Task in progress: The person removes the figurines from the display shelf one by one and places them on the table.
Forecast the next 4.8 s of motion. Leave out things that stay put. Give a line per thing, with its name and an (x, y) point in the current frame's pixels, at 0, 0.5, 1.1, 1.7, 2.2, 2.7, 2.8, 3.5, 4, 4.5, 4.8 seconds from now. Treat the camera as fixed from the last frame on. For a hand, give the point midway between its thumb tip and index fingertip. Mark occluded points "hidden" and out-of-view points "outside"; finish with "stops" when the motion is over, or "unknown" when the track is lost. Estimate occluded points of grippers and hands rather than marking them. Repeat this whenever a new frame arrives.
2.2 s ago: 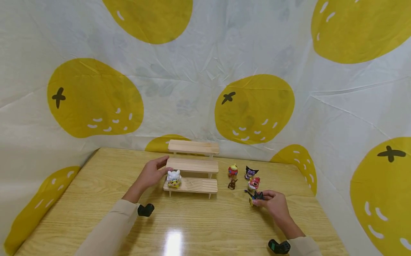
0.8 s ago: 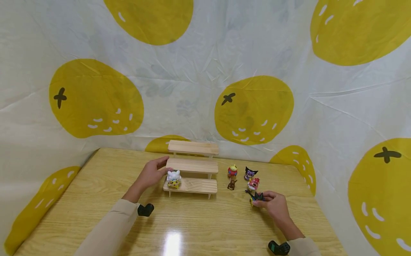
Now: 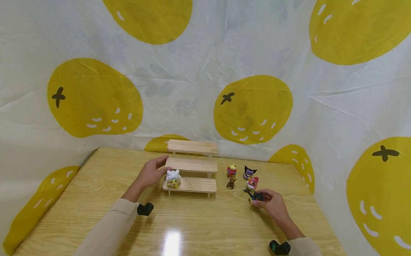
right hand: (258, 199) (261, 194) (263, 186) (239, 185) (226, 184) (213, 182) (210, 182) (193, 179) (182, 178) (175, 176) (172, 177)

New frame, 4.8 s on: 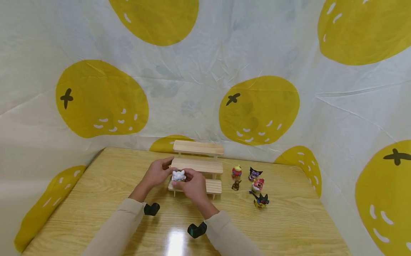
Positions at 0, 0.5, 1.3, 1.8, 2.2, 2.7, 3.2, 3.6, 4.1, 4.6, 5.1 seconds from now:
white and yellow figurine: (179, 178) (181, 179) (189, 181) (194, 182) (198, 182) (203, 182) (209, 184) (212, 184) (217, 184) (222, 185) (226, 186)
right hand: (178, 178) (180, 180) (188, 183) (194, 184) (198, 184) (204, 184) (210, 185) (214, 185) (219, 185) (224, 186) (228, 188)

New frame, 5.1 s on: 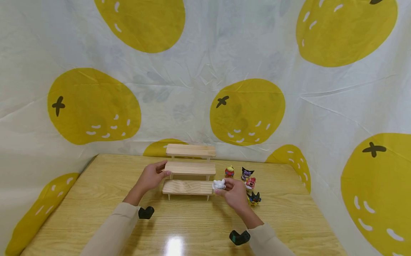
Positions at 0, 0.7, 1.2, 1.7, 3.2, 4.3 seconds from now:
white and yellow figurine: (219, 186) (224, 187) (227, 188) (228, 187) (229, 191) (228, 192)
right hand: (221, 187) (226, 188) (229, 188) (230, 188) (231, 192) (231, 194)

